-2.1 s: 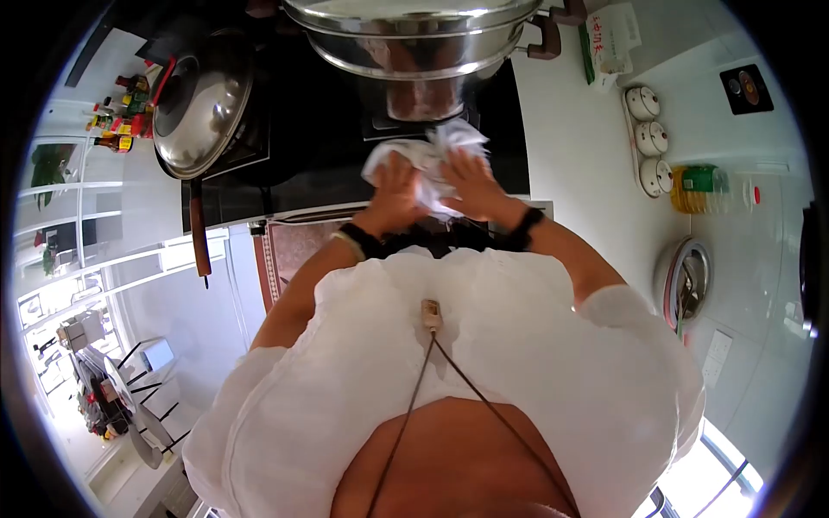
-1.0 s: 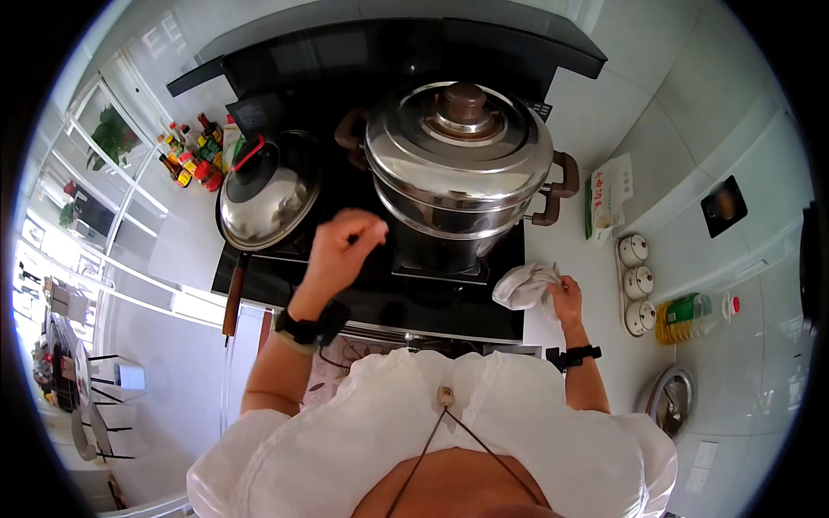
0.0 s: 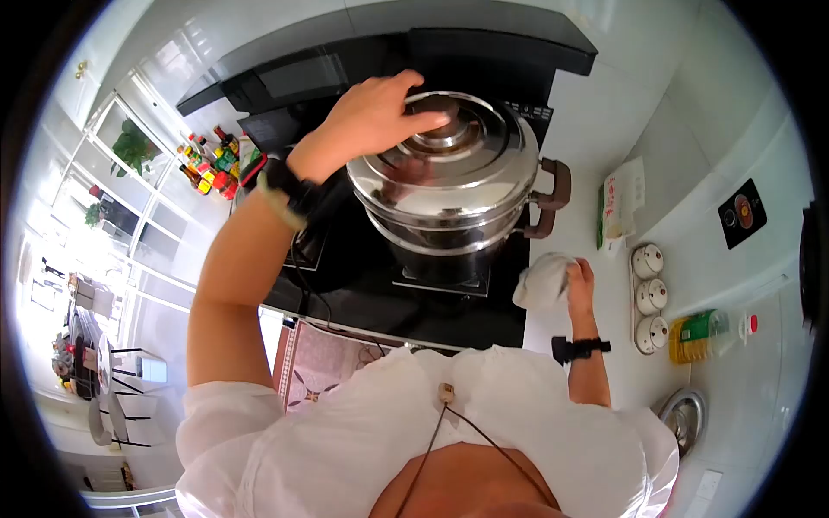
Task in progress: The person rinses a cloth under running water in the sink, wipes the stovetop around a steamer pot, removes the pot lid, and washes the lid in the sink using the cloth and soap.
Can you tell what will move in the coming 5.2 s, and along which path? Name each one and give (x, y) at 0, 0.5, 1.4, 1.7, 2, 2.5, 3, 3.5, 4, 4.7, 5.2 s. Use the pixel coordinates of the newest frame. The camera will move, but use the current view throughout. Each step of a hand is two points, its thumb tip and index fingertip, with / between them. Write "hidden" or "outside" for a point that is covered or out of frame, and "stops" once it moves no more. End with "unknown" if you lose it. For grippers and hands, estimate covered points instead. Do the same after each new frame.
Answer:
white cloth: (543, 280) (523, 292) (529, 307) (524, 328) (487, 373) (455, 443) (474, 475) (455, 506) outside hidden hidden
steel steamer lid with brown knob: (443, 149) (442, 150) (363, 123) (363, 103) (433, 92) (496, 114) (450, 66) (411, 54) (585, 238) outside outside
left hand: (441, 118)/(416, 88) (462, 123)/(443, 94) (371, 81)/(379, 73) (336, 71)/(353, 60) (385, 54)/(401, 41) (421, 68)/(415, 57) (411, 109)/(410, 82) (386, 161)/(380, 125) (460, 384)/(491, 351) outside outside
right hand: (571, 268)/(567, 264) (541, 282)/(539, 278) (551, 297)/(545, 293) (551, 317)/(545, 312) (526, 368)/(520, 358) (491, 439)/(494, 439) (513, 468)/(514, 459) (500, 498)/(501, 488) outside outside unknown

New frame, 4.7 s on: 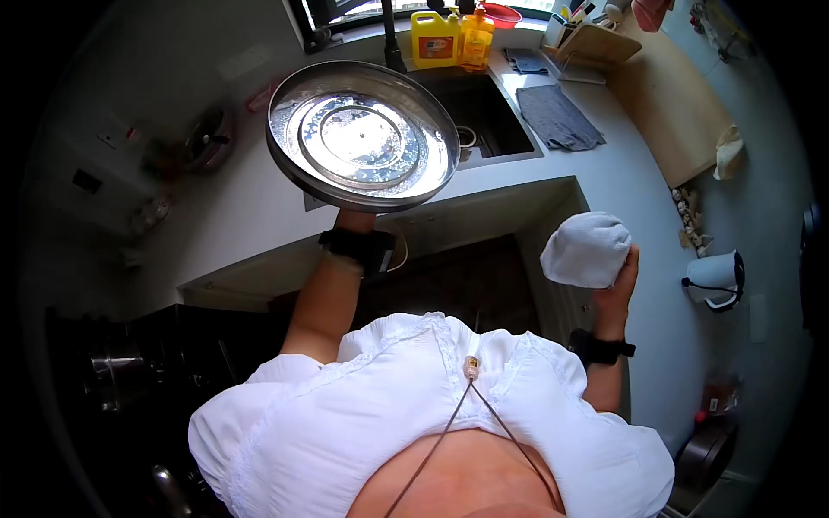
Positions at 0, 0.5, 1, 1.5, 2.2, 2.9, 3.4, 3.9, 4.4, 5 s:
white cloth: (586, 250) (553, 86) (536, 67) (605, 149) (598, 128) (590, 103) (590, 103) (590, 103) hidden hidden
steel steamer lid with brown knob: (363, 136) (435, 100) (451, 97) (457, 105) (445, 106) (452, 98) (464, 93) (456, 94) (457, 94) (442, 95)
large gray dishcloth: (558, 118) (558, 118) (558, 118) (558, 118) (558, 118) (486, 95) (477, 79) (471, 79) (467, 81) (463, 62)
left hand: (344, 161)/(368, 145) (430, 112)/(430, 106) (439, 106)/(433, 105) (442, 111)/(440, 106) (437, 117)/(427, 119) (444, 94)/(425, 98) (398, 40)/(389, 30) (392, 58)/(388, 52) (424, 84)/(421, 71) (432, 110)/(421, 106)
right hand: (628, 241)/(614, 231) (571, 103)/(557, 92) (545, 78)/(532, 71) (619, 157)/(613, 157) (539, 105)/(543, 87) (474, 88)/(474, 97) (466, 81)/(464, 83) (462, 82)/(458, 85) (460, 84)/(454, 88) (455, 63)/(456, 65)

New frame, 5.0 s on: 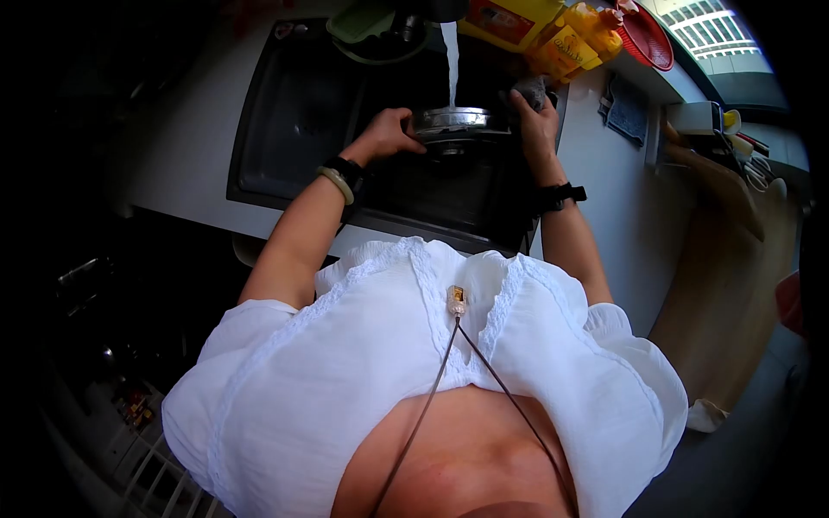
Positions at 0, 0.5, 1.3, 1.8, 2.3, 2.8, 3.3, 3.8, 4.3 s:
steel steamer lid with brown knob: (456, 129) (457, 133) (448, 149) (439, 160) (429, 168) (435, 157) (433, 158) (433, 165) (430, 166)
large gray dishcloth: (530, 96) (428, 109) (444, 108) (458, 143) (440, 168) (473, 154) (450, 130) (453, 189) (438, 156)
left hand: (422, 150)/(414, 130) (424, 148)/(422, 134) (435, 180)/(420, 172) (429, 168)/(414, 170) (387, 136)/(403, 143) (413, 137)/(410, 154) (410, 133)/(409, 150) (414, 125)/(415, 146) (411, 125)/(424, 131)
right hand: (514, 91)/(516, 92) (421, 141)/(424, 117) (434, 143)/(440, 121) (461, 114)/(466, 112) (445, 199)/(451, 181) (475, 132)/(456, 140) (428, 127)/(425, 106) (446, 194)/(444, 189) (427, 185)/(423, 162)

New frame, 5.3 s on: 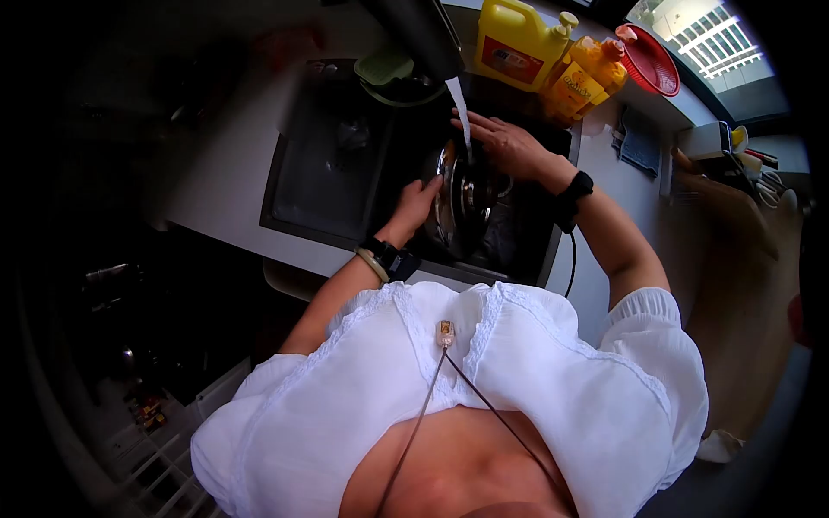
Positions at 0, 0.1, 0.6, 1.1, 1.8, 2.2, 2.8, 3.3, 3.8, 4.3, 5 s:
steel steamer lid with brown knob: (462, 197) (460, 199) (461, 207) (457, 204) (459, 205) (459, 205) (451, 204) (466, 206) (469, 216) stops
large gray dishcloth: (501, 236) (501, 236) (501, 236) (501, 236) (501, 236) (502, 230) (509, 223) (558, 216) (554, 169) (578, 154) (596, 130)
left hand: (439, 179)/(436, 194) (441, 181)/(437, 198) (446, 184)/(439, 200) (444, 182)/(436, 197) (436, 183)/(430, 198) (428, 186)/(426, 194) (419, 199)/(412, 195) (426, 204)/(430, 205) (484, 175)/(485, 153) (617, 133)/(636, 114) (609, 110)/(644, 107)
right hand: (493, 150)/(459, 121) (517, 155)/(489, 120) (686, 271)/(669, 234) (478, 107)/(439, 103) (543, 207)/(540, 204) (489, 257)/(487, 248) (516, 221)/(517, 213) (587, 203)/(566, 199) (583, 172)/(567, 152) (605, 170)/(597, 139) (626, 149)/(621, 119)

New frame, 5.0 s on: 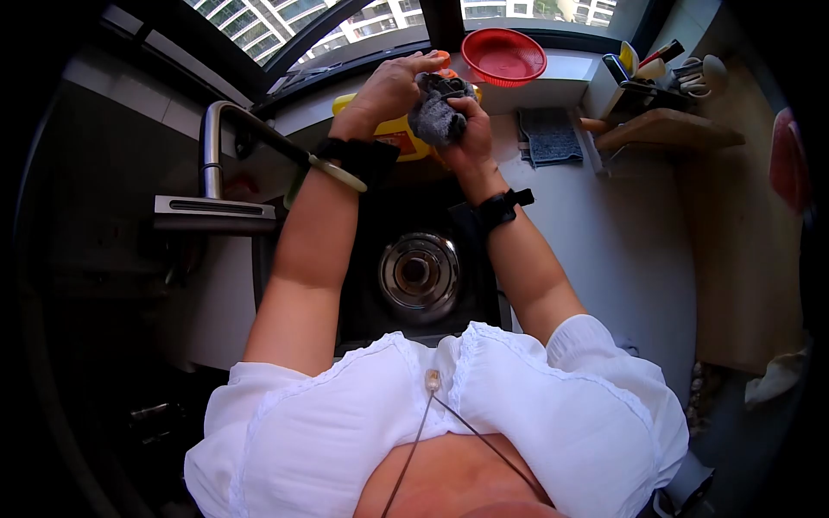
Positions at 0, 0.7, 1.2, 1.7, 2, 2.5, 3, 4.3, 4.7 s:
steel steamer lid with brown knob: (418, 275) (418, 275) (418, 275) (423, 280) (413, 274) (398, 276) (388, 272) (368, 266) (375, 270)
large gray dishcloth: (439, 111) (436, 115) (456, 247) (449, 260) (454, 255) (378, 272) (373, 270) (422, 247) (384, 231)
left hand: (421, 82)/(445, 57) (418, 81)/(443, 56) (368, 270)/(372, 269) (369, 273)/(389, 281) (361, 260)/(386, 259) (353, 266)/(370, 272) (350, 274)/(362, 270) (341, 279)/(346, 273) (331, 269)/(349, 266)
right hand: (455, 99)/(437, 82) (448, 104)/(431, 89) (466, 239)/(455, 237) (458, 254)/(449, 250) (463, 245)/(455, 242) (369, 279)/(384, 256) (366, 279)/(374, 247) (422, 236)/(425, 224) (388, 233)/(381, 215)

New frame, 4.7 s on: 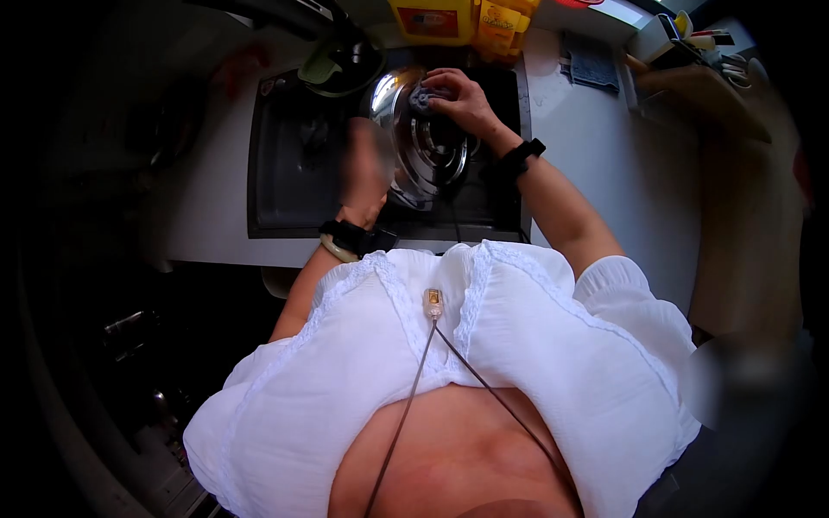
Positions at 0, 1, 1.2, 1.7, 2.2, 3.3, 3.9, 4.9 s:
steel steamer lid with brown knob: (417, 136) (419, 146) (419, 152) (416, 143) (418, 135) (425, 136) (448, 134) (427, 132)
large gray dishcloth: (426, 98) (466, 112) (429, 82) (433, 84) (431, 80) (481, 131) (492, 134) (459, 83)
left hand: (366, 130)/(382, 130) (382, 132)/(388, 133) (392, 139)/(390, 131) (392, 147)/(389, 141) (390, 149)/(391, 140) (368, 142)/(375, 141) (413, 130)/(410, 135) (400, 139)/(399, 129)
right hand: (431, 100)/(426, 81) (466, 115)/(464, 103) (435, 104)/(433, 82) (444, 84)/(443, 86) (442, 81)/(441, 82) (478, 102)/(465, 109) (493, 105)/(482, 109) (459, 83)/(460, 88)

